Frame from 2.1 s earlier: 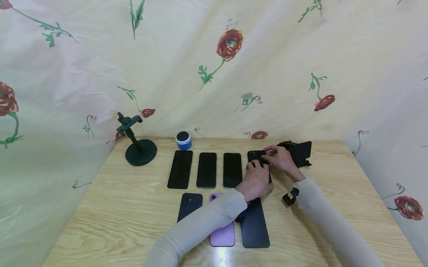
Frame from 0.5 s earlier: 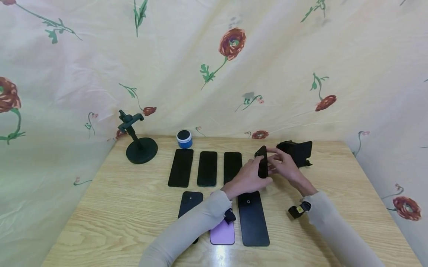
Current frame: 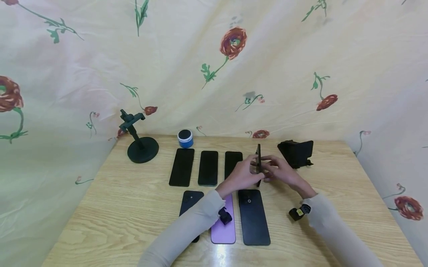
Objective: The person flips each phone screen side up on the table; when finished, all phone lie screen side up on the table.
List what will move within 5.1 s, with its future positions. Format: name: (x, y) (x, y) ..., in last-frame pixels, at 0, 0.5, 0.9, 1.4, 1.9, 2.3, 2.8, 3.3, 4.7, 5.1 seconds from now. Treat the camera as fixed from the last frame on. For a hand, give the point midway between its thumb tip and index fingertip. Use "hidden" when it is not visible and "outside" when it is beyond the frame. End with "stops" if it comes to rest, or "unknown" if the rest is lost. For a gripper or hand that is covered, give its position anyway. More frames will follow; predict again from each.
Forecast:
left hand: (269, 164) (260, 167) (258, 170) (259, 171) (259, 172) (261, 172) (258, 173) (234, 177) (205, 216) (206, 220)
right hand: (268, 162) (270, 166) (270, 167) (273, 168) (275, 168) (275, 169) (276, 168) (263, 174) (210, 193) (208, 195)

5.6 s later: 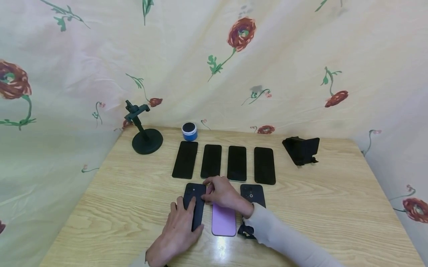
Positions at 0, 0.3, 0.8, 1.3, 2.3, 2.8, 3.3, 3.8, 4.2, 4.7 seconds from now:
left hand: (206, 212) (206, 212) (205, 212) (204, 211) (201, 209) (201, 208) (199, 206) (192, 206) (187, 204) (186, 206)
right hand: (209, 191) (209, 192) (208, 192) (208, 191) (208, 189) (205, 191) (199, 198) (199, 198) (200, 198) (204, 196)

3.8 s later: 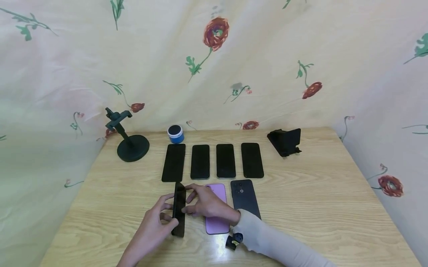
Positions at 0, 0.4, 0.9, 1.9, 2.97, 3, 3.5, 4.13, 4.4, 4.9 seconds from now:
left hand: (184, 207) (179, 206) (178, 208) (180, 210) (197, 204) (198, 204) (215, 207) (226, 210) (228, 213) (230, 216)
right hand: (191, 199) (192, 198) (195, 197) (199, 196) (210, 189) (211, 188) (222, 188) (229, 190) stops

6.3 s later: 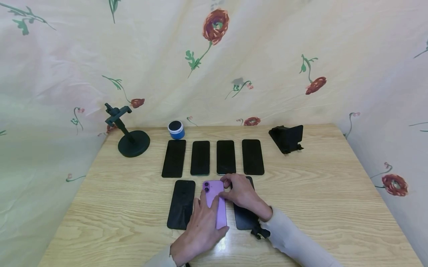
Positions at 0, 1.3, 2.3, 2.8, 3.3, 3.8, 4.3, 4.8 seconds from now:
left hand: (230, 212) (230, 210) (222, 208) (215, 204) (210, 203) stops

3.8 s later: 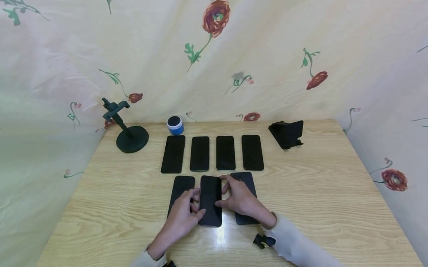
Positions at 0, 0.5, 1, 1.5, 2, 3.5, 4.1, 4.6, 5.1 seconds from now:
left hand: (210, 201) (211, 202) (212, 201) (212, 200) (220, 195) (262, 214) (263, 212) stops
right hand: (225, 190) (225, 191) (227, 191) (230, 188) (241, 184) (259, 178) stops

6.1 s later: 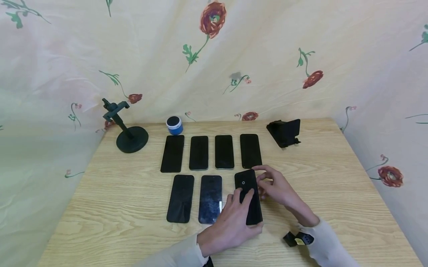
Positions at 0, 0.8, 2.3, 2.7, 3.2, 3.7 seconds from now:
left hand: (266, 206) (261, 202) (242, 193) (240, 195) stops
right hand: (262, 175) (259, 182) (256, 185) stops

